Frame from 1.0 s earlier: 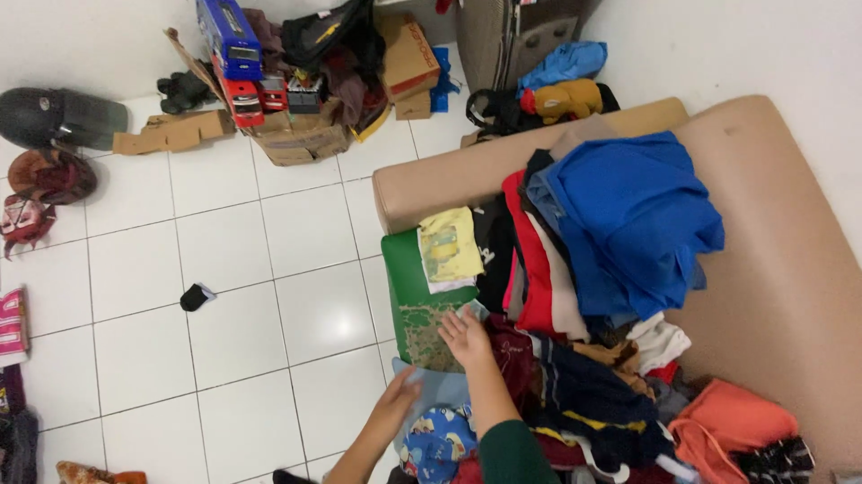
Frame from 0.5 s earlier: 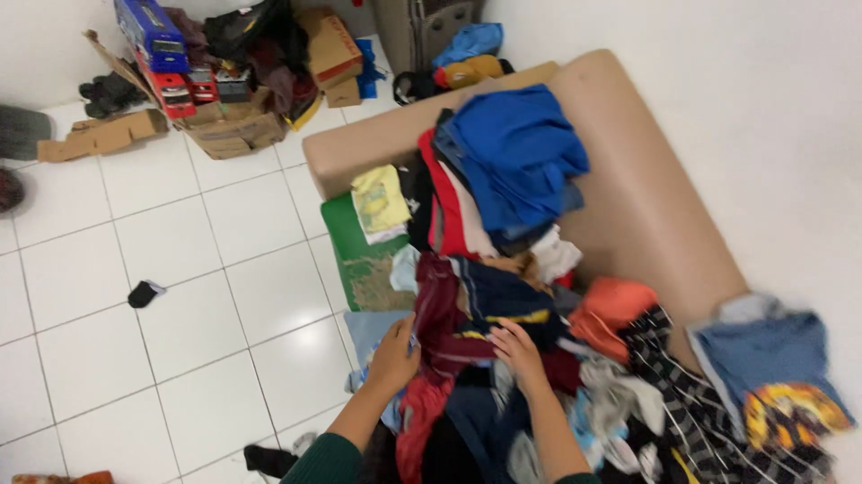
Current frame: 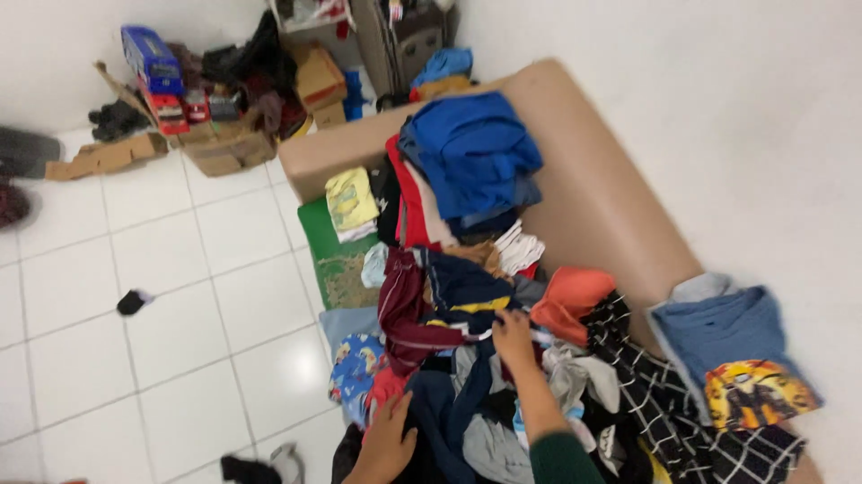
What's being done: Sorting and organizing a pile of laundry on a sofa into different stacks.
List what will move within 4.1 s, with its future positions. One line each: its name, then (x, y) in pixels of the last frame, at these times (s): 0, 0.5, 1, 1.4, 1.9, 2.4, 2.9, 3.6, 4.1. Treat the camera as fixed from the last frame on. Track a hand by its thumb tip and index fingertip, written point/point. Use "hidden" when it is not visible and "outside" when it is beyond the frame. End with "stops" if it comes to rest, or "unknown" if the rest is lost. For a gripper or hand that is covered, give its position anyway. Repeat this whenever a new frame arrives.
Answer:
navy garment with yellow trim: (467, 294) (487, 296) outside outside outside outside outside outside outside
left hand: (414, 433)/(406, 391) (421, 416)/(415, 388) outside/(567, 466) outside outside outside (417, 465)/(422, 444) outside outside/(518, 479)
right hand: (497, 326)/(499, 311) (538, 333)/(527, 327) outside/(706, 460) outside outside outside outside outside outside

